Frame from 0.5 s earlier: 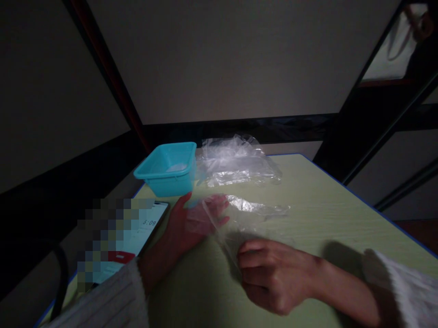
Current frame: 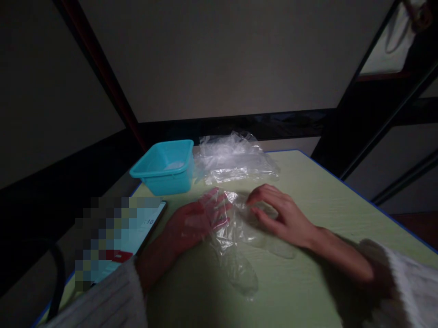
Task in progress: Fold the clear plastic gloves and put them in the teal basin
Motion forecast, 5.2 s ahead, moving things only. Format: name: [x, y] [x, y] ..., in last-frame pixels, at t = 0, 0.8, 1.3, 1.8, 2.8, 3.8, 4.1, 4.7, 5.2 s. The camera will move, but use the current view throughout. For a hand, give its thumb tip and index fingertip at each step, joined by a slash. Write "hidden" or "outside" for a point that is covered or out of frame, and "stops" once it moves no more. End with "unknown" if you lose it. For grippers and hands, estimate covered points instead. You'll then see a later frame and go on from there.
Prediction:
clear plastic glove: [231, 228] [237, 235] [240, 222] [233, 212] [242, 221] [249, 236] stops
left hand: [208, 206]/[218, 191] [208, 228]/[230, 194] [206, 217]/[219, 187] [200, 207]/[197, 182] [226, 232]/[233, 207] [238, 261]/[244, 225] stops
right hand: [253, 212]/[249, 215] [260, 210]/[253, 187] [274, 182]/[277, 165] [280, 181]/[275, 177] [251, 198]/[247, 180] [255, 200]/[243, 184] [257, 199]/[245, 183] [258, 195]/[247, 178] [256, 199]/[244, 187]

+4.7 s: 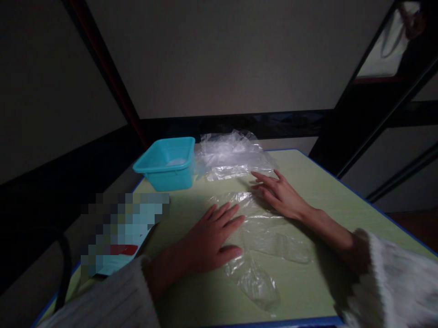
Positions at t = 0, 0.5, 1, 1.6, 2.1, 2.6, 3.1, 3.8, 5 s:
clear plastic glove: [249, 230] [248, 230] [249, 229] [245, 235] [245, 235] [244, 229] [245, 229] [242, 224] [238, 200]
left hand: [238, 253]/[246, 220] [238, 253]/[245, 220] [238, 254]/[245, 221] [228, 225]/[230, 204] [230, 228]/[229, 204] [218, 213]/[220, 200] [204, 203]/[206, 205] [211, 191]/[210, 197] [202, 203]/[203, 205]
right hand: [258, 191]/[247, 175] [256, 194]/[245, 183] [260, 193]/[249, 176] [243, 215]/[234, 196] [252, 212]/[243, 189] [257, 200]/[250, 185] [259, 190]/[260, 192] [261, 181]/[267, 184] [265, 225]/[262, 233]

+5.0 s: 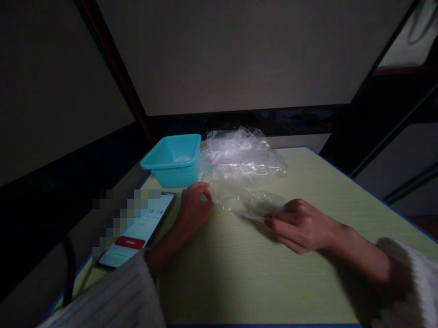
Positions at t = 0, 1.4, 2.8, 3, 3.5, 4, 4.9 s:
clear plastic glove: [245, 199] [255, 230] [264, 248] [266, 248] [261, 245] [258, 247] [255, 246]
left hand: [208, 200]/[210, 202] [238, 227]/[240, 207] [241, 234]/[244, 210] [241, 233]/[244, 210] [240, 234]/[243, 209] [241, 234]/[240, 202] [236, 230]/[234, 200]
right hand: [274, 225]/[270, 233] [269, 204]/[260, 191] [262, 190]/[258, 178] [261, 191]/[256, 178] [266, 186]/[259, 184] [240, 227]/[239, 195] [253, 208]/[253, 185]

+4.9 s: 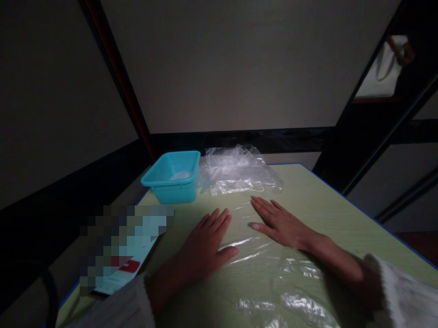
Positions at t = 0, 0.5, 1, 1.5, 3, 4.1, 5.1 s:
clear plastic glove: [253, 268] [253, 262] [252, 261] [251, 256] [252, 260] [249, 256] [252, 259]
left hand: [234, 250]/[231, 218] [236, 242]/[234, 215] [238, 248]/[234, 218] [226, 232]/[218, 209] [237, 244]/[234, 217] [222, 232]/[216, 210] [247, 250]/[243, 221]
right hand: [251, 227]/[250, 202] [241, 227]/[237, 205] [242, 231]/[240, 205] [248, 217]/[241, 202] [251, 220]/[241, 205] [251, 217]/[244, 201] [249, 230]/[241, 211]

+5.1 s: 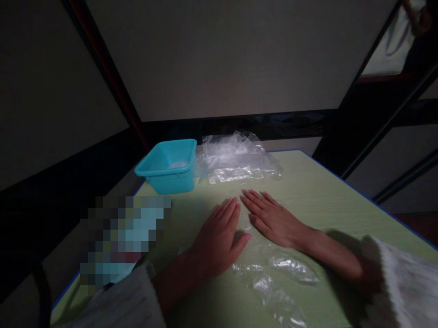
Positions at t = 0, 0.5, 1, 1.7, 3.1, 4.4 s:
right hand: [248, 216]/[240, 199] [247, 228]/[238, 201] [257, 305]/[235, 222] [266, 307]/[246, 225] [258, 238]/[247, 210] [261, 219]/[249, 199]

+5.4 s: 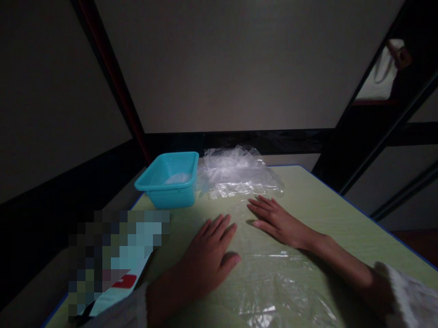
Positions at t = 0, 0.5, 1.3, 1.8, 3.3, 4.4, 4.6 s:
left hand: [236, 258]/[237, 229] [234, 253]/[233, 229] [227, 247]/[226, 219] [226, 246]/[228, 216] [227, 250]/[234, 222] [227, 244]/[229, 218] [229, 246]/[236, 224]
right hand: [251, 225]/[245, 207] [250, 230]/[244, 212] [259, 225]/[243, 214] [263, 244]/[259, 251] [251, 248]/[237, 228] [253, 246]/[241, 220] [256, 255]/[243, 213]

